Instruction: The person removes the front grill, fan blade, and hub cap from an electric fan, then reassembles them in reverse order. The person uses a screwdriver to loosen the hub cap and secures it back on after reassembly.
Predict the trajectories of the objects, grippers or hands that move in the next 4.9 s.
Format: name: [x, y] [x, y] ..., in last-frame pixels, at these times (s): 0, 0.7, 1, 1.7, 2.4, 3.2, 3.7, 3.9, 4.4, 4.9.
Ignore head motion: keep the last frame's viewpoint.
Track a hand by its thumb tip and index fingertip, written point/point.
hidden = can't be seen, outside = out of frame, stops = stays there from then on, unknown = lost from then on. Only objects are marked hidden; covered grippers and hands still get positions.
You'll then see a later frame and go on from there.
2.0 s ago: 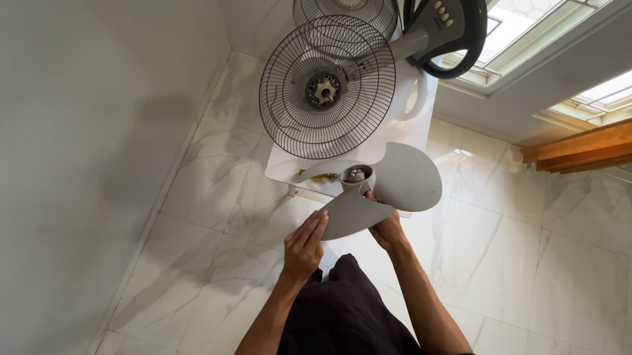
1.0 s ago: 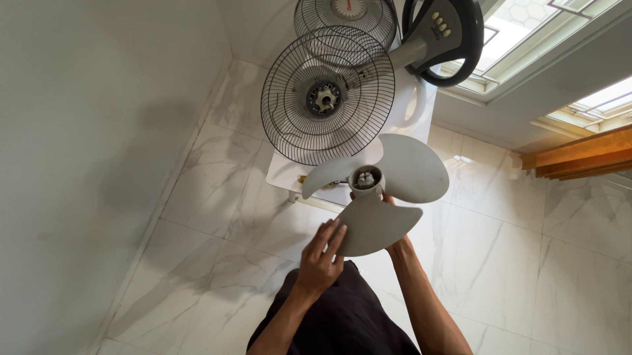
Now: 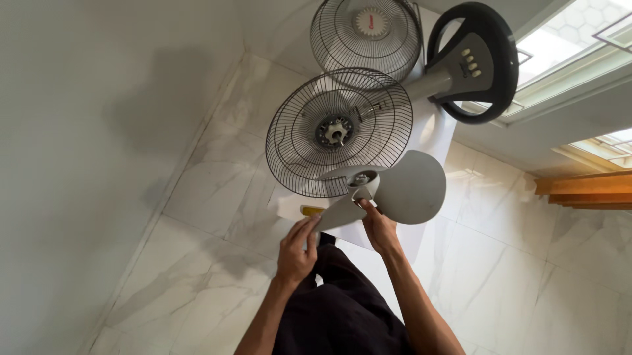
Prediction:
grey three-blade fan propeller: [362, 183] [353, 170] [354, 169] [347, 161] [346, 148] [343, 141] [342, 140] stops
left hand: [314, 231]/[318, 216] [287, 190]/[286, 170] [266, 166]/[258, 149] [271, 157]/[267, 132] [271, 156]/[268, 129] [272, 156]/[267, 128] [272, 161]/[268, 129] [272, 164]/[269, 135] [275, 158]/[265, 129] [272, 154]/[268, 129]
right hand: [362, 200]/[363, 189] [345, 181]/[352, 179] [344, 182]/[353, 178] [338, 169]/[368, 155] [335, 154]/[361, 143] [330, 147]/[355, 138] [329, 146]/[354, 135] [329, 147]/[355, 135] [328, 151]/[356, 133] [328, 147]/[349, 128]

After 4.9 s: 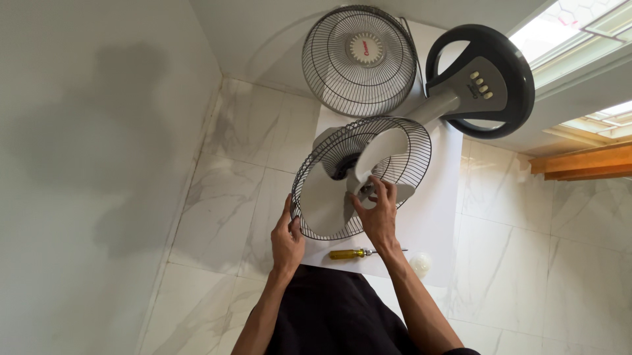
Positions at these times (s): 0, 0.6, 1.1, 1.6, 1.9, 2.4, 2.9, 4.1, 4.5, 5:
right hand: [352, 198]/[370, 175] [349, 196]/[374, 178] [359, 201]/[358, 182] [368, 205]/[352, 190] [363, 200]/[356, 185] [351, 198]/[366, 176] [351, 187]/[373, 180] [352, 215]/[355, 194] [337, 229]/[336, 208] [359, 229]/[362, 206]

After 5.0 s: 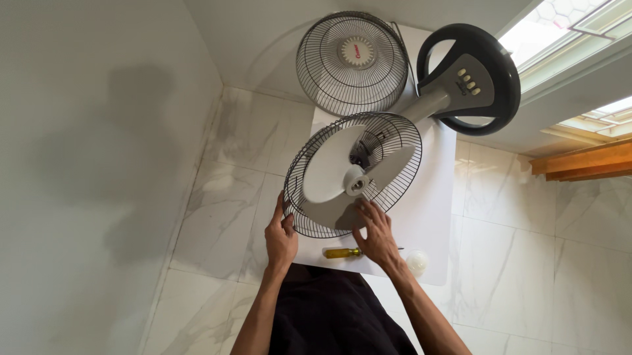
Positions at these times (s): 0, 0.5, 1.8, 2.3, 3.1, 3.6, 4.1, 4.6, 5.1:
right hand: [354, 228]/[356, 206] [373, 209]/[376, 188] [387, 188]/[388, 181] [370, 209]/[371, 205] [333, 201]/[332, 208] [332, 200]/[331, 205] [359, 210]/[360, 211] [373, 199]/[382, 185] [350, 201]/[350, 180]

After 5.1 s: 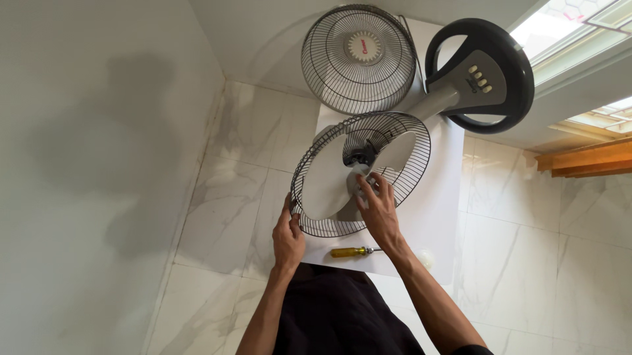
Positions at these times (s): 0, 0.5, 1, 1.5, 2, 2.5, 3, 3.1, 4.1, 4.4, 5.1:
white plastic hub cap: [425, 260] [425, 260] [425, 260] [425, 260] [425, 260] [428, 263] [417, 276] [413, 281] [358, 242] [360, 242] [399, 268]
left hand: [294, 215]/[288, 193] [297, 215]/[283, 196] [310, 240]/[283, 225] [371, 287]/[351, 268] [386, 299]/[372, 281] [386, 297]/[374, 280] [405, 288]/[390, 266] [401, 285]/[388, 264] [348, 244]/[348, 231] [350, 244]/[346, 231] [381, 266]/[380, 257]
right hand: [357, 199]/[357, 177] [355, 204]/[362, 176] [379, 232]/[391, 208] [416, 276]/[426, 248] [418, 267]/[424, 244] [418, 266]/[421, 248] [413, 281]/[409, 257] [414, 285]/[404, 260] [354, 250]/[347, 234] [358, 249]/[352, 232] [394, 279]/[407, 247]

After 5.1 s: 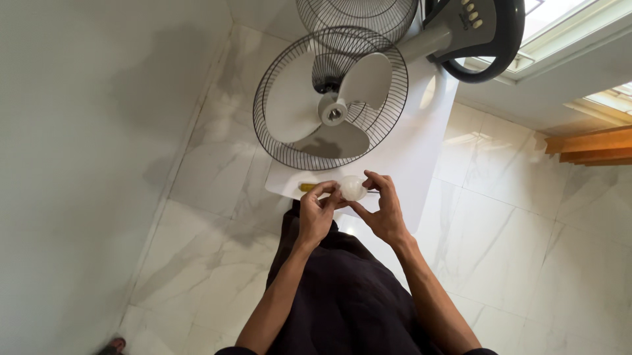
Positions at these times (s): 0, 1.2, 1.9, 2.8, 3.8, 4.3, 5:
white plastic hub cap: [353, 188] [337, 162] [326, 146] [340, 139] [330, 125] stops
left hand: [340, 189]/[342, 184] [316, 177]/[327, 168] [313, 163]/[319, 151] [287, 143]/[281, 131] [264, 154]/[260, 133] stops
right hand: [350, 204]/[365, 170] [354, 168]/[347, 162] [332, 160]/[333, 148] [336, 150]/[347, 135] [325, 140]/[333, 124] [324, 138]/[333, 124] [325, 130]/[340, 130]

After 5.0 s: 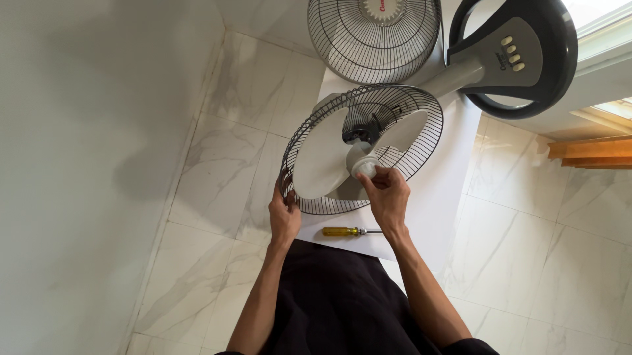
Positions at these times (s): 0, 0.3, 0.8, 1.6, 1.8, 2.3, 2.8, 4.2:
left hand: [291, 193]/[285, 173] [291, 192]/[287, 173] [292, 190]/[285, 167] [291, 189]/[284, 169] [291, 188]/[284, 169] [291, 189]/[285, 170] [292, 189]/[284, 170] [344, 197]/[341, 181]

